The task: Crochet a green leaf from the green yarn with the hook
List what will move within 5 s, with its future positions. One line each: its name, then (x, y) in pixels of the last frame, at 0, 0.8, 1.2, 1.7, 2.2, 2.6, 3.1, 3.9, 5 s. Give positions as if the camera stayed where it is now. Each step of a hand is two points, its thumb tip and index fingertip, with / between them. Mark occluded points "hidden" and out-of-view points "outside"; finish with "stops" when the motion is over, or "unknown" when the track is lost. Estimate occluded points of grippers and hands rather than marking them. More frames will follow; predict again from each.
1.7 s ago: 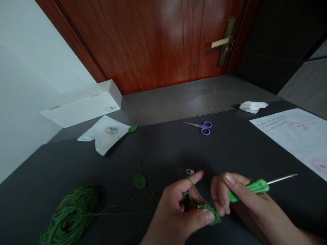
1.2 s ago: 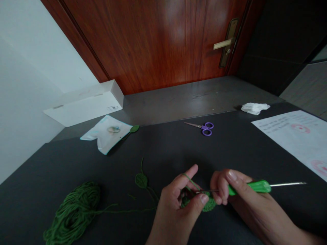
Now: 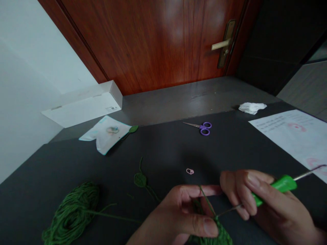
green-handled crochet hook: (270, 192) (253, 183) (240, 179) (261, 189) (240, 220) (228, 218) (253, 226) (271, 196) (237, 182)
green crochet leaf in progress: (219, 234) (212, 207) (209, 198) (209, 201) (199, 191) (208, 196) (216, 213) (217, 224) (207, 199)
left hand: (224, 239)/(224, 195) (213, 205)/(203, 172) (209, 201)/(196, 167) (213, 204)/(200, 171) (203, 192)/(198, 195) (212, 201)/(204, 195) (219, 217)/(211, 183) (213, 225)/(212, 181) (207, 202)/(205, 170)
right hand: (243, 177)/(251, 218) (231, 168)/(234, 202) (222, 164)/(224, 194) (232, 175)/(237, 210) (239, 227)/(229, 230) (218, 208)/(215, 218) outside (241, 182)/(243, 222) (221, 168)/(229, 195)

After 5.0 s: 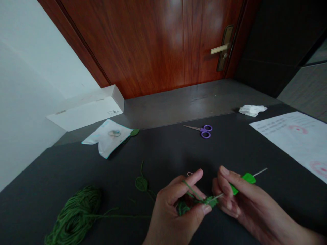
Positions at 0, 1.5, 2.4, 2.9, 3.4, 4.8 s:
green-handled crochet hook: (238, 186) (268, 198) (282, 223) (293, 241) (269, 203) (291, 219)
green crochet leaf in progress: (208, 203) (220, 240) outside outside (220, 240) hidden
left hand: (209, 206)/(206, 173) outside/(229, 207) outside/(231, 218) outside outside/(237, 222) outside/(227, 229)
right hand: (222, 171)/(230, 199) (236, 182)/(245, 231) unknown

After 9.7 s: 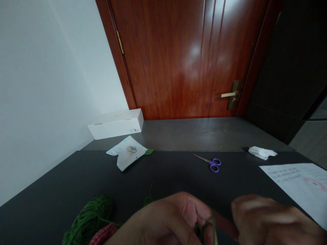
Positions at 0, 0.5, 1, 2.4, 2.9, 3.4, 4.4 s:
green-handled crochet hook: hidden (282, 216) (275, 203) hidden hidden (281, 211) (251, 187)
green crochet leaf in progress: hidden hidden (216, 232) (210, 210) (217, 231) (220, 235) (216, 212)
left hand: outside outside/(226, 230) (227, 237)/(221, 202) (212, 214)/(208, 207) outside/(220, 192) outside/(234, 220) (218, 215)/(216, 203)
right hand: outside (252, 199)/outside (247, 182)/(250, 232) unknown

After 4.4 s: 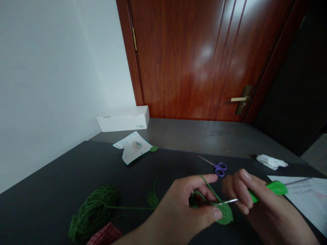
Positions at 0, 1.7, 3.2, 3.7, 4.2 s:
green-handled crochet hook: (264, 193) (262, 234) hidden hidden (299, 226)
green crochet leaf in progress: (223, 214) (224, 225) hidden hidden hidden
left hand: (226, 216)/(223, 205) (229, 227)/(229, 216) outside outside outside/(239, 240)
right hand: (242, 171)/(249, 211) (287, 221)/outside unknown

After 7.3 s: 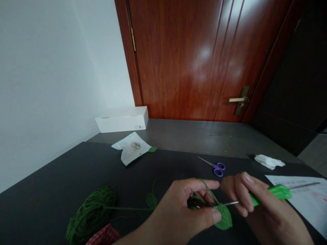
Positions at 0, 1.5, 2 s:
green-handled crochet hook: (267, 195) hidden (274, 232)
green crochet leaf in progress: (223, 217) (224, 219) (224, 227)
left hand: (224, 219)/(224, 203) (237, 234)/(223, 186) (232, 238)/(226, 207)

